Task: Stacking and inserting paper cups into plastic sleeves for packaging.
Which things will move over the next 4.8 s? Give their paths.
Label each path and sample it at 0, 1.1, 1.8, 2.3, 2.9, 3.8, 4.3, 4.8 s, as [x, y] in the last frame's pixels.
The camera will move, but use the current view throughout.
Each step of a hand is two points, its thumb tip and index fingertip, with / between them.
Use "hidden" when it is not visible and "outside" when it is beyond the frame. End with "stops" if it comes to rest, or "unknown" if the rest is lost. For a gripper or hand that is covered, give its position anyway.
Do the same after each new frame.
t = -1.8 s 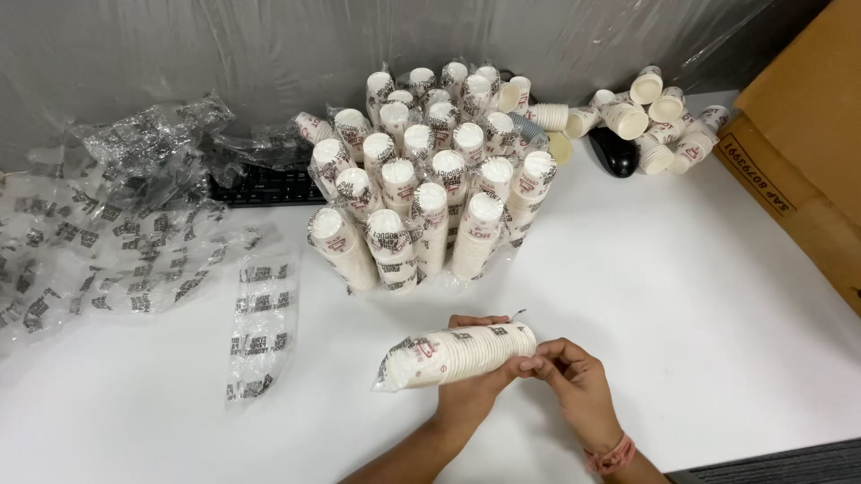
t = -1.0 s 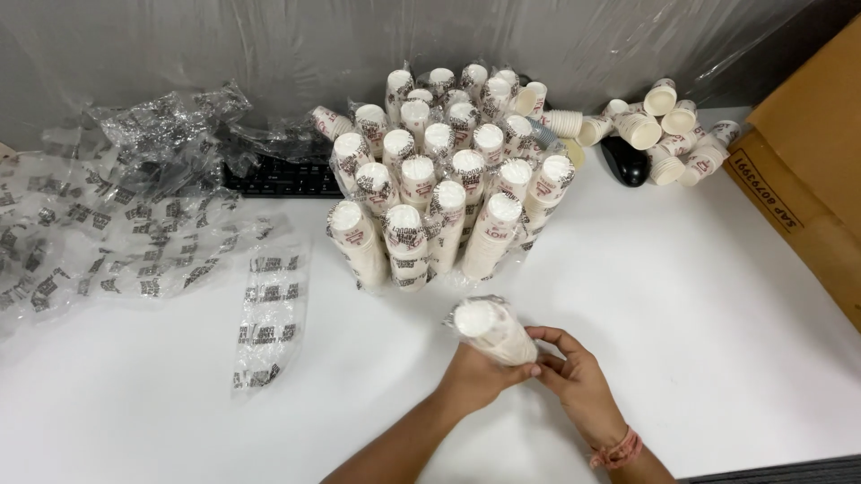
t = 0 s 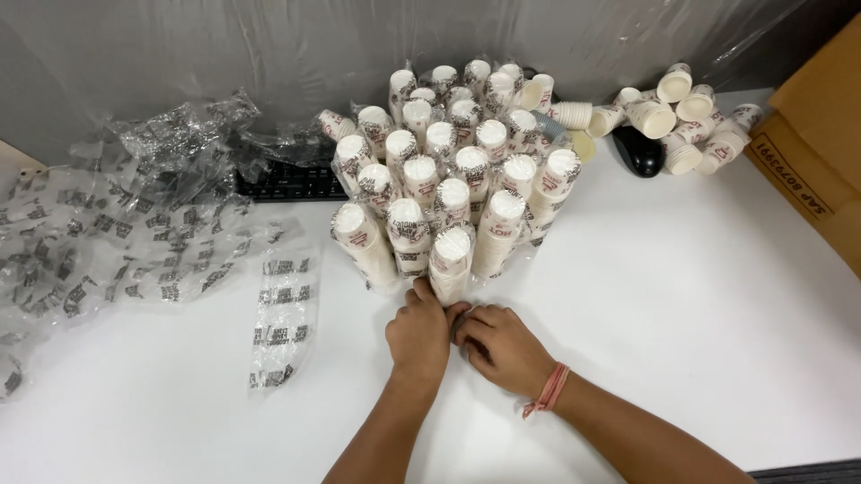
stack of white printed paper cups: [573, 116] [633, 69] [622, 107] [570, 271] [523, 351] [524, 347] stops
left hand: [468, 306]/[421, 293] [472, 353]/[476, 345] [492, 342]/[491, 337] [513, 337]/[485, 284] [540, 387]/[522, 332] [527, 381]/[514, 328] [522, 380]/[514, 340] [520, 375]/[513, 336]
right hand: [467, 351]/[462, 343] [579, 115]/[579, 83] [591, 158]/[628, 127] [553, 312]/[559, 271] [535, 366]/[532, 316] [528, 365]/[527, 318] [544, 364]/[537, 326] [542, 365]/[536, 330]

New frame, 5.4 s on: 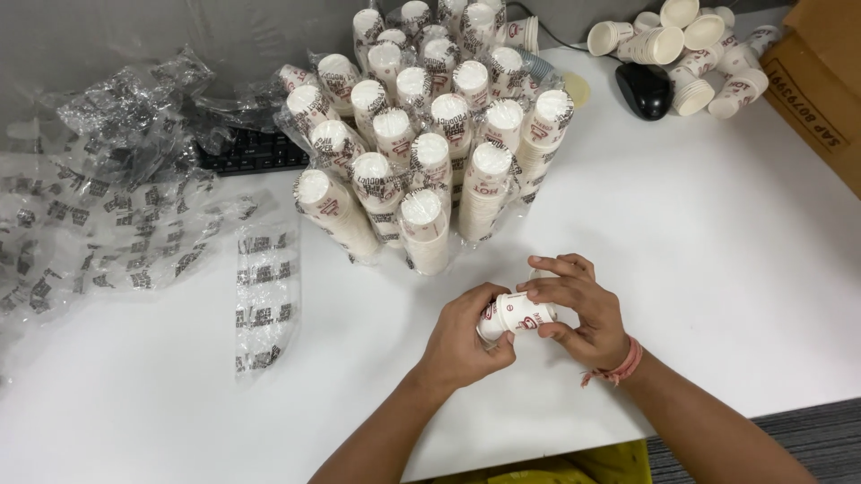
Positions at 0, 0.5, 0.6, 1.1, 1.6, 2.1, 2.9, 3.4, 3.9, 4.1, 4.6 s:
stack of white printed paper cups: [515, 315] [480, 291] [475, 287] [521, 322] [498, 306] [496, 308] [490, 297] [485, 300] [483, 295] [484, 294] [507, 320]
left hand: [509, 338]/[509, 300] [487, 308]/[485, 281] [484, 302]/[478, 273] [524, 350]/[520, 304] [492, 336]/[492, 276] [506, 331]/[476, 278] [500, 316]/[482, 280] [497, 318]/[477, 284] [494, 310]/[477, 278] [494, 309]/[477, 277] [512, 343]/[504, 302]
right hand: [539, 331]/[533, 296] [577, 279]/[579, 242] [551, 288]/[543, 251] [536, 342]/[535, 288] [558, 290]/[551, 250] [541, 301]/[524, 251] [559, 292]/[568, 262] [534, 299]/[520, 261] [583, 292]/[591, 256] [543, 292]/[539, 258] [534, 349]/[537, 298]

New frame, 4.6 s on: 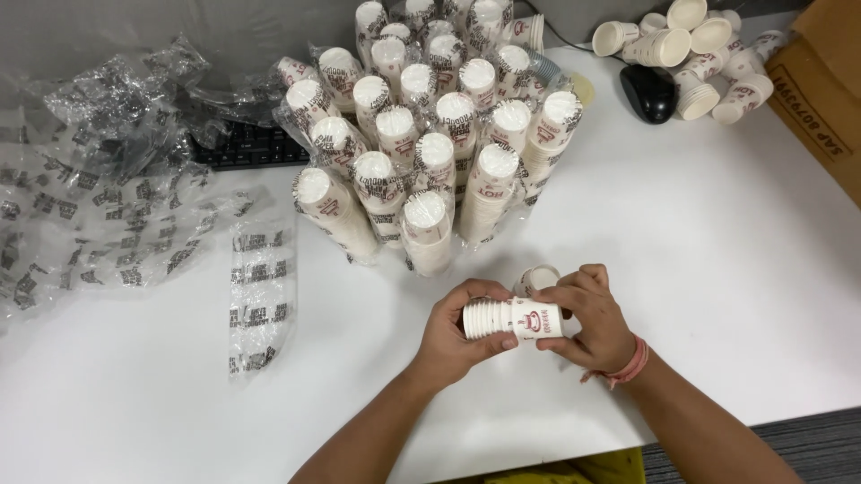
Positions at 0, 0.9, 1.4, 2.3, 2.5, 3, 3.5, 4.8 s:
stack of white printed paper cups: [510, 319] [484, 293] [485, 300] [503, 316] [482, 301] [488, 309] [493, 322] [487, 317]
left hand: [515, 342]/[507, 301] [497, 310]/[482, 277] [496, 316]/[485, 281] [496, 322]/[499, 292] [481, 299]/[481, 281] [465, 297]/[489, 289] [482, 308]/[493, 301] [474, 316]/[482, 294]
right hand: [537, 347]/[539, 296] [539, 312]/[529, 265] [586, 308]/[598, 273] [519, 347]/[525, 300] [577, 322]/[584, 284] [539, 311]/[538, 269] [547, 358]/[557, 308] [588, 314]/[605, 282]

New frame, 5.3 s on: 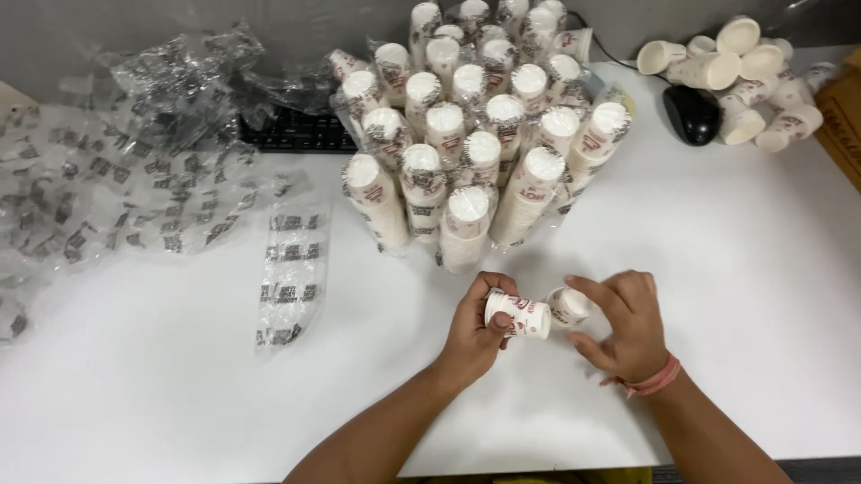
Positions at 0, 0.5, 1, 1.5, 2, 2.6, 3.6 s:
stack of white printed paper cups: [518, 316] [525, 331] [510, 318] [528, 328] [512, 321] [500, 298] [528, 311]
left hand: [502, 319]/[513, 294] [511, 322]/[520, 304] [493, 308]/[507, 295] [499, 310]/[530, 302] [495, 301]/[516, 302] [486, 298]/[492, 280] [505, 310]/[509, 289]
right hand: [561, 332]/[568, 285] [537, 361]/[553, 318] [601, 321]/[614, 291] [541, 366]/[560, 311] [596, 343]/[620, 306] [564, 304]/[573, 274] [526, 343]/[527, 292]

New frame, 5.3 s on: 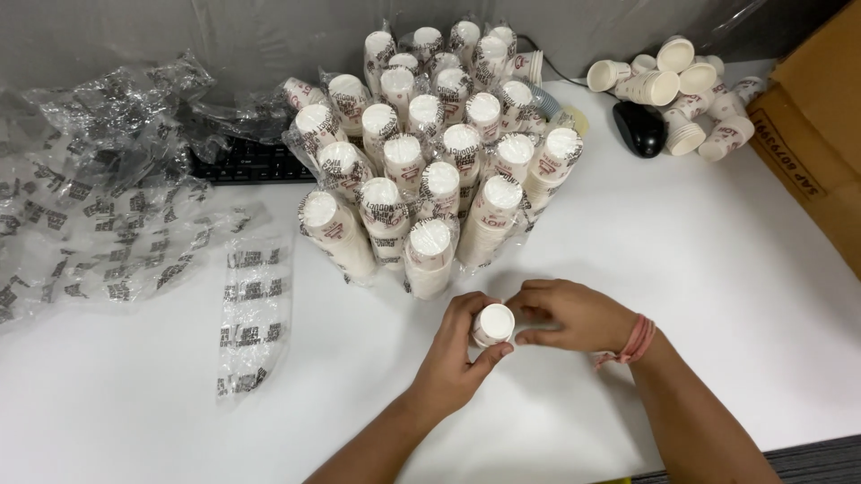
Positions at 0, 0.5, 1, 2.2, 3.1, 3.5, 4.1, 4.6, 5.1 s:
stack of white printed paper cups: [492, 327] [490, 316] [495, 314] [496, 319] hidden hidden [500, 306] stops
stack of white printed paper cups: [648, 89] hidden hidden [645, 109] [477, 321] [482, 346] [435, 313] [467, 335] [448, 317]
left hand: [509, 346]/[492, 300] [505, 337]/[492, 295] [507, 335]/[496, 296] [491, 354]/[483, 282] [488, 348]/[465, 289] [496, 377]/[469, 314] [452, 336]/[430, 284] [479, 357]/[461, 303] [466, 342]/[437, 285]

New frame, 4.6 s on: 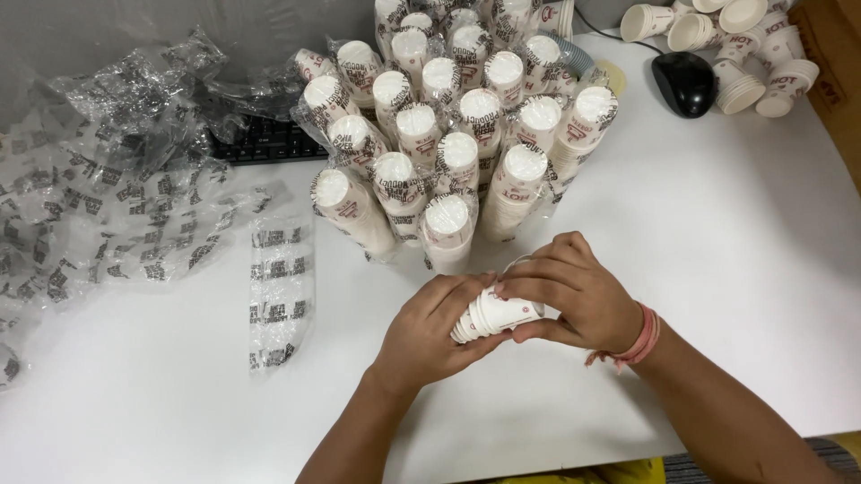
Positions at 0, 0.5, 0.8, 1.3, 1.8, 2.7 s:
stack of white printed paper cups: [495, 313] [475, 293] [485, 303] [474, 299] [493, 315] [486, 300]
left hand: [508, 335]/[489, 279] [494, 318]/[463, 260] [507, 331]/[480, 267] [502, 323]/[469, 264] [513, 340]/[488, 273] [499, 331]/[455, 284]
right hand: [515, 345]/[503, 288] [519, 301]/[518, 264] [535, 351]/[521, 260] [575, 290]/[582, 246] [517, 363]/[510, 277] [511, 333]/[515, 261]

